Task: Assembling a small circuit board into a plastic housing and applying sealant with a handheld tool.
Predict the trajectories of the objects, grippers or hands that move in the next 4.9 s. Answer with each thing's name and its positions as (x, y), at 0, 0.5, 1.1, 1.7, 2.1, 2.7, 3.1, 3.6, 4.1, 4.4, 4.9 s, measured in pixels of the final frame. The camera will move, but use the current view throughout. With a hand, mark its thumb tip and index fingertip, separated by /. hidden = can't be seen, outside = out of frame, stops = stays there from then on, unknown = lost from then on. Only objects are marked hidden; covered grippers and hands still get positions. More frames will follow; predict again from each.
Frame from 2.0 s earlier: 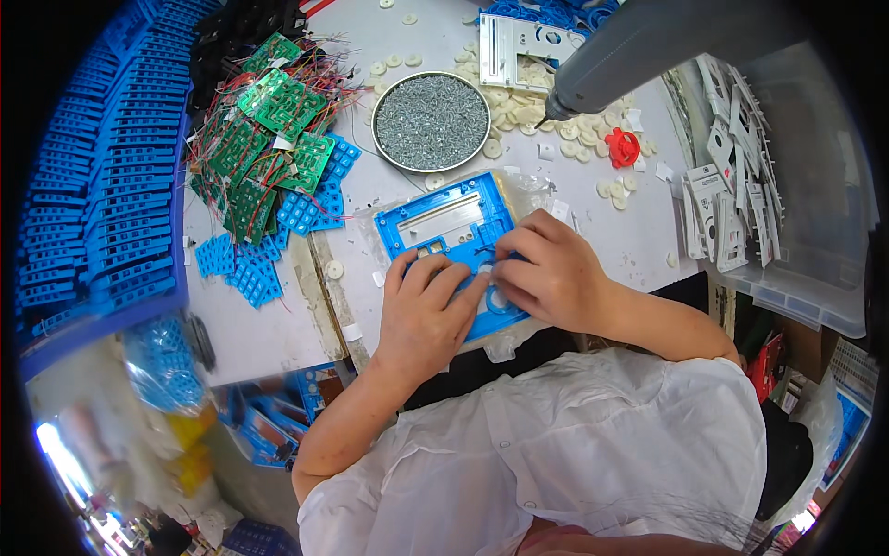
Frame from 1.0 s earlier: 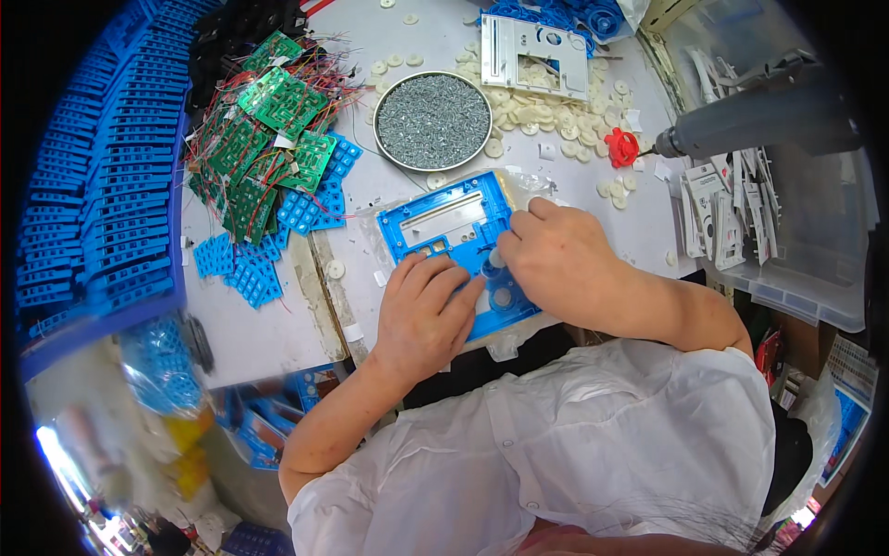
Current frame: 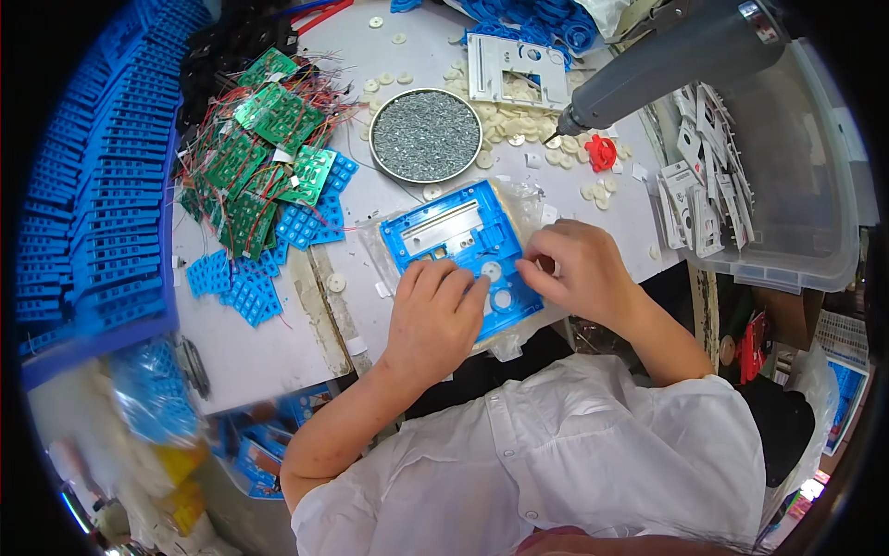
grey electric screwdriver: (667, 63) (667, 63) (687, 87) (702, 187) (701, 235) (633, 245) (590, 240) (638, 229) (631, 219) (693, 141) (671, 130)
right hand: (524, 268)/(537, 267) (573, 271)/(582, 269) (629, 115)/(617, 37) (625, 255)/(588, 176) (609, 321)/(588, 252) (509, 285)/(510, 256) (493, 290)/(500, 260) (510, 282)/(507, 244) (532, 279)/(507, 230) (609, 162)/(602, 114) (666, 226)/(683, 192)

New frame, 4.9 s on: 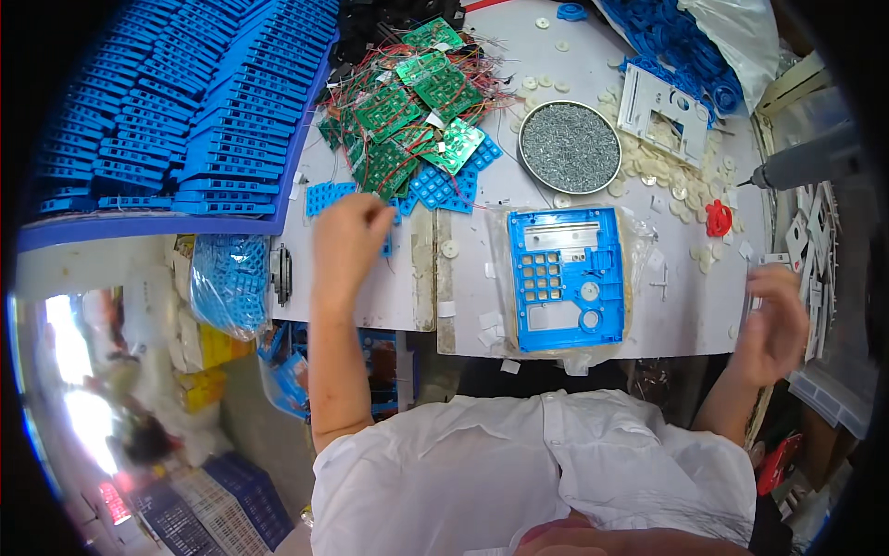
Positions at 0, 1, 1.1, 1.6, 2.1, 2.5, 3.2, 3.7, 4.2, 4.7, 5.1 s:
blue rubber keypad: (432, 188) (508, 246) (537, 271) (541, 279) hidden hidden hidden hidden hidden hidden hidden
green and brown circuit board with wires: (439, 82) (439, 82) (439, 82) (439, 82) (439, 82) (439, 82) (441, 80) (394, 99) (289, 82) (480, 210) (515, 271)
left hand: (393, 216)/(383, 209) (485, 323)/(493, 320) (479, 321)/(486, 309) (513, 319)/(527, 307) (512, 319)/(529, 305) (499, 305)/(516, 283) (434, 97)/(410, 101) (359, 100)/(355, 115) (262, 105)/(271, 110) (491, 279)/(488, 263) (512, 320)/(499, 275)
right hand: (751, 310)/(775, 284) (524, 256)/(509, 224) (544, 261)/(532, 244) (545, 273)/(534, 250) (539, 362)/(531, 276) (544, 361)/(531, 272) (544, 367)/(535, 278) (551, 353)/(541, 284) (538, 337)/(527, 294) (477, 257)/(451, 206) (549, 273)/(504, 262)

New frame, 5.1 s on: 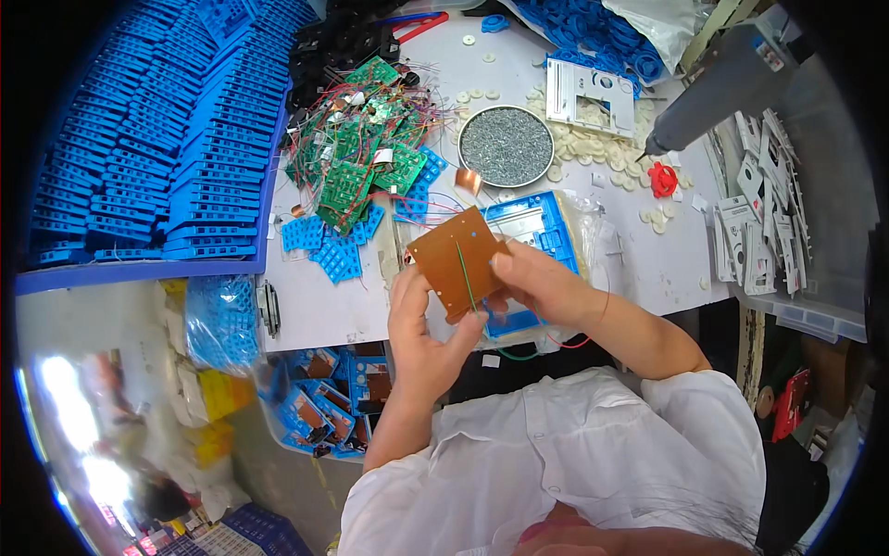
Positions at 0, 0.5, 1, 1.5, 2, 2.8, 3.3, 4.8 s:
green and brown circuit board with wires: (460, 260) (438, 285) (412, 283) (399, 284) (482, 302) (513, 322) (556, 360) (502, 274)
left hand: (471, 308)/(450, 269) (436, 306)/(430, 275) (409, 307)/(406, 266) (404, 304)/(394, 259) (476, 317)/(479, 280) (501, 338)/(508, 311) (539, 379)/(538, 367) (522, 377)/(508, 315)
right hand: (491, 257)/(454, 258) (505, 263)/(484, 232) (496, 241)/(483, 264) (498, 297)/(484, 328) (652, 273)/(647, 240) (565, 343)/(566, 331) (564, 378)/(526, 338) (496, 266)/(487, 246)

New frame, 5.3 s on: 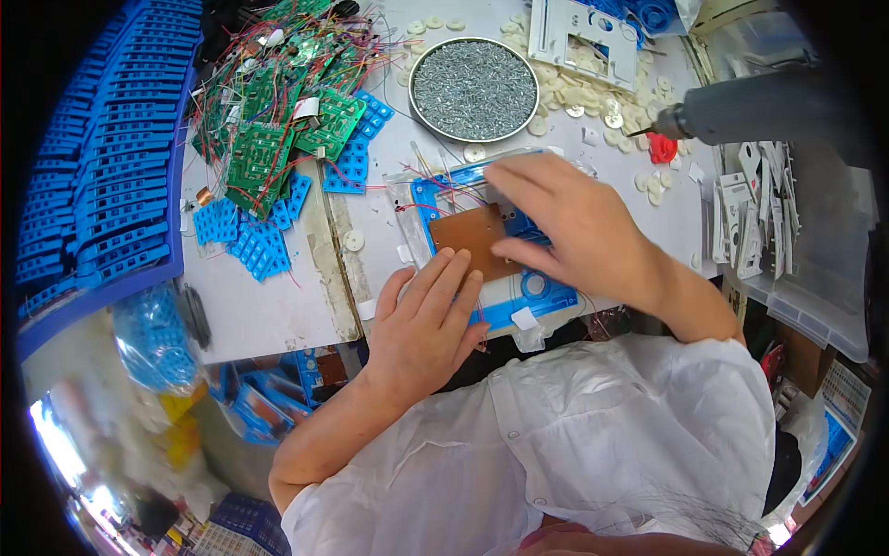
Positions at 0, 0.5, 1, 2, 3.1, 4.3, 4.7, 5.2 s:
grey electric screwdriver: (764, 108) (764, 108) (801, 134) (747, 99) (680, 280) (742, 286) (680, 197) (635, 223)
left hand: (477, 328)/(473, 277) (473, 321)/(472, 273) (479, 310)/(482, 268) (474, 71)/(467, 64) (462, 267)/(464, 258) (508, 277)/(502, 270) (436, 88)/(434, 83) (466, 61)/(443, 62)
right hand: (508, 248)/(495, 187) (499, 331)/(480, 250) unknown

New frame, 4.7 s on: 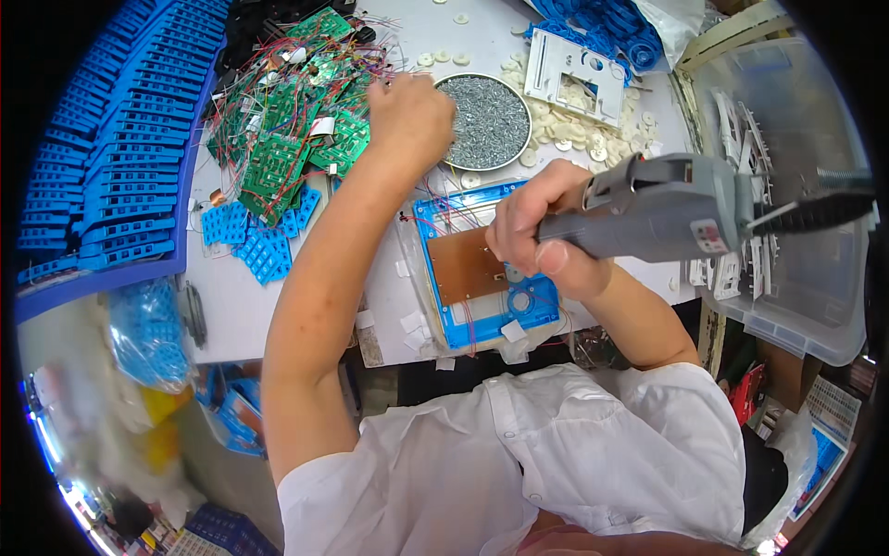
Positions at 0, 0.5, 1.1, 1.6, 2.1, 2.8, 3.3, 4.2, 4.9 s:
grey electric screwdriver: (646, 215) (611, 240) (674, 280) (628, 236) (551, 238) (712, 124) (773, 174) stops
left hand: (441, 118)/(440, 113) (470, 95)/(450, 94) (464, 304)/(463, 300) (462, 301)/(447, 290) (467, 312)/(462, 294) (467, 368)/(459, 356) (474, 361)/(464, 356) (487, 363)/(484, 357) (484, 349)/(480, 338)
right hand: (545, 258)/(529, 212) (480, 276)/(501, 246) (584, 377)/(524, 297) (498, 315)/(469, 253) (420, 295)/(439, 258) (641, 197)/(690, 119) (551, 336)/(544, 319) (538, 333)/(530, 319) (531, 348)/(530, 336)

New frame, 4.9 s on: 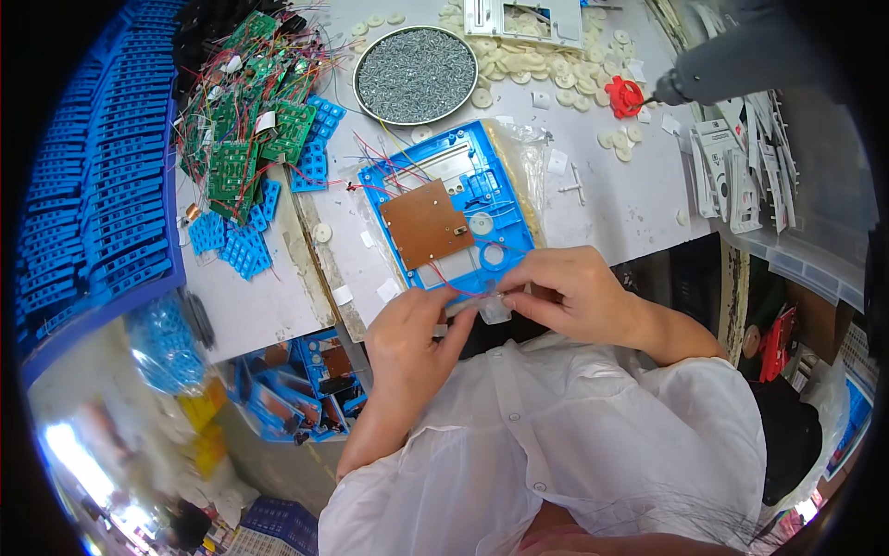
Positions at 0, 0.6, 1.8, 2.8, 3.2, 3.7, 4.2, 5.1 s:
left hand: (465, 311)/(456, 300) (486, 291)/(493, 271) (431, 298)/(441, 288) (442, 298)/(441, 289) (442, 292)/(450, 293) (439, 300)/(445, 296) (442, 298)/(442, 296) (441, 299)/(439, 298)
right hand: (514, 305)/(509, 292) (511, 321)/(511, 312) (531, 294)/(522, 269) (464, 280)/(462, 272) (465, 282)/(464, 276) stops

